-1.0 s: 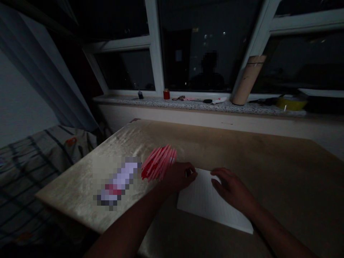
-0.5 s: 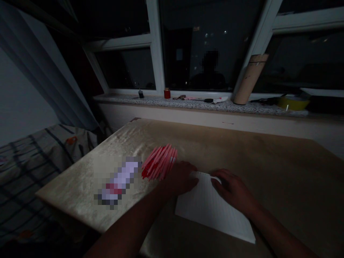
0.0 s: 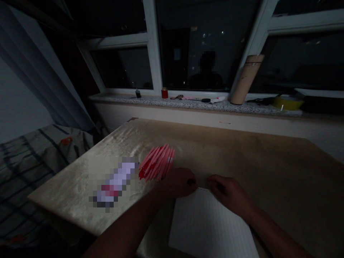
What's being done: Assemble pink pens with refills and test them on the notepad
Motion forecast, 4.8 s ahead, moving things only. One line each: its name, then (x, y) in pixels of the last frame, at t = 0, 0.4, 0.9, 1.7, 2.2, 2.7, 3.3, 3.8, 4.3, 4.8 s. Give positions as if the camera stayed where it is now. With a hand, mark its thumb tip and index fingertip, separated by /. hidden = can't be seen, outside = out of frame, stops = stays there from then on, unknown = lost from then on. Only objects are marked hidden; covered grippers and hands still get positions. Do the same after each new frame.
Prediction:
pink pen with red body: hidden hidden hidden hidden hidden (184, 163) (199, 169) (198, 166) (204, 165) (206, 168)
left hand: (196, 186)/(194, 185) (196, 186)/(196, 183) (184, 164)/(183, 161) (166, 158)/(165, 158) (166, 158)/(165, 157) (184, 162)/(184, 161) (199, 167)/(201, 167) (193, 165)/(192, 165) (191, 162)/(191, 168) (191, 165)/(190, 176)
right hand: (211, 184)/(207, 185) (211, 182)/(207, 182) (211, 182)/(207, 183) (212, 181)/(207, 181) (211, 181)/(207, 180) (210, 181)/(205, 180) (203, 188)/(199, 183) (211, 177)/(206, 173) (224, 169)/(220, 175) (225, 167)/(224, 180)

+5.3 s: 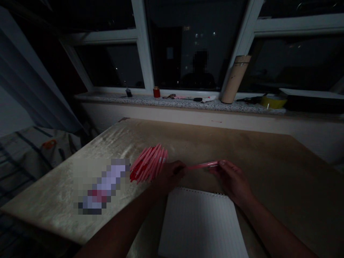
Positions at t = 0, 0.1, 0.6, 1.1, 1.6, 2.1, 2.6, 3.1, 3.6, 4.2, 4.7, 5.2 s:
pink pen with red body: (201, 166) (203, 166) (205, 169) (206, 172) (208, 168) (207, 168) (206, 168) (207, 168) (203, 171) (202, 172) (202, 171) (200, 173)
left hand: (187, 170)/(186, 174) (190, 173)/(190, 175) (191, 171)/(191, 169) (191, 173)/(192, 171) (190, 172)/(190, 171) (188, 170)/(188, 173) (186, 167)/(185, 174) (190, 171)/(188, 177) (189, 170)/(189, 174) (186, 167)/(183, 179) (185, 162)/(181, 180) (186, 165)/(183, 178)
right hand: (220, 162)/(217, 164) (225, 160)/(220, 161) (227, 160)/(207, 163) (237, 159)/(228, 179) (232, 160)/(220, 162) (228, 160)/(221, 163) (229, 159)/(216, 161) (233, 158)/(217, 165) (212, 169)/(211, 175) (211, 173)/(208, 172) (209, 178)/(209, 172) (207, 177)/(209, 173)

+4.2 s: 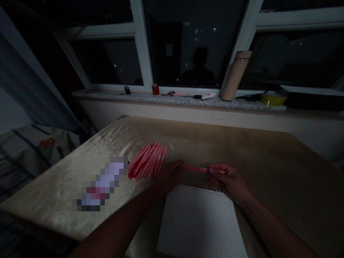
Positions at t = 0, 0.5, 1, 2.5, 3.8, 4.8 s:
pink pen with red body: (201, 169) (201, 169) (199, 171) (200, 169) (188, 166) (187, 163)
pink pen end piece: hidden hidden hidden hidden (215, 170) (211, 176)
left hand: (185, 165)/(182, 176) (184, 160)/(180, 178) (185, 163)/(182, 175) (184, 162)/(181, 176) (182, 162)/(179, 172) (183, 163)/(181, 166)

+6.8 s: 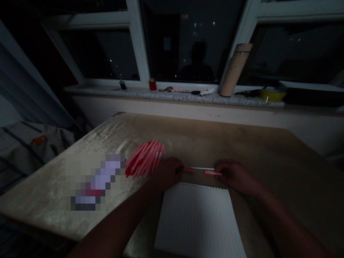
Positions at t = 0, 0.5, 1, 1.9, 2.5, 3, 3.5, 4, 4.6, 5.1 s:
pink pen end piece: (212, 173) (217, 171) (221, 169) (229, 169) (225, 177) (225, 175) (225, 179) stops
thin white pen refill: (202, 168) (202, 168) (202, 168) (202, 168) (202, 168) (202, 168) (213, 168) (212, 168) stops
left hand: (179, 172)/(183, 170) (181, 172)/(183, 170) (181, 172)/(183, 171) (200, 175)/(199, 175) (210, 174)/(205, 174) (209, 174)/(204, 174) (206, 173)/(205, 172) (205, 170)/(205, 169) (204, 171)/(205, 169) (208, 171)/(206, 169)
right hand: (218, 175)/(217, 176) (217, 174)/(215, 174) (226, 171)/(224, 170) (232, 171)/(234, 171) (224, 179)/(225, 179) (222, 172)/(221, 175) (223, 170)/(221, 174) (220, 169)/(218, 171) (220, 169)/(217, 171) (216, 171)/(214, 172)

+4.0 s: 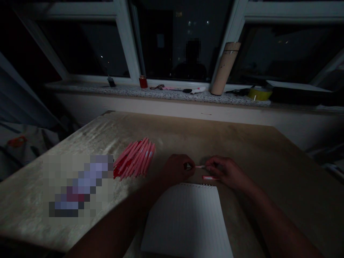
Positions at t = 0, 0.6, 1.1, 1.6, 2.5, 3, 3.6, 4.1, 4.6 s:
pink pen end piece: (210, 178) (210, 178) (210, 178) (210, 178) (203, 173) (201, 172) (202, 168) (202, 166) (211, 159)
thin white pen refill: (199, 166) (199, 167) (198, 167) (197, 168) (199, 167) (195, 166) (190, 166) (188, 166) (194, 167)
left hand: (194, 169)/(194, 168) (193, 169)/(194, 168) (197, 169)/(195, 168) (197, 170)/(197, 168) (197, 174)/(196, 174) (199, 174)/(199, 169) (199, 168)/(199, 168) (199, 166)/(199, 166) (187, 168)/(186, 164)
right hand: (209, 168)/(206, 169) (208, 167)/(206, 169) (205, 169)/(203, 170) (205, 169)/(202, 171) (208, 175)/(206, 177) (204, 175)/(201, 176) (204, 171)/(200, 171) (205, 170)/(201, 169) (212, 164)/(209, 161)

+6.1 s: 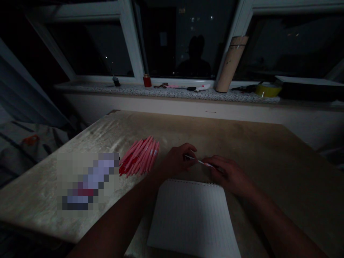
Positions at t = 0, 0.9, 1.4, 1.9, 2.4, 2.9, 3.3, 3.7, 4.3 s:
pink pen with red body: hidden (182, 155) (183, 154) (185, 156) (186, 157) (192, 163) (195, 164) stops
left hand: (199, 163)/(197, 153) (189, 157)/(186, 156) (186, 156)/(186, 154) (188, 159)/(188, 157) (189, 161)/(189, 159) (192, 166)/(192, 163) (193, 167)/(194, 165) stops
right hand: (210, 170)/(200, 164) (216, 167)/(210, 164) (215, 167)/(210, 164) (214, 166)/(208, 165) (212, 169)/(204, 164) (209, 171)/(202, 166) stops

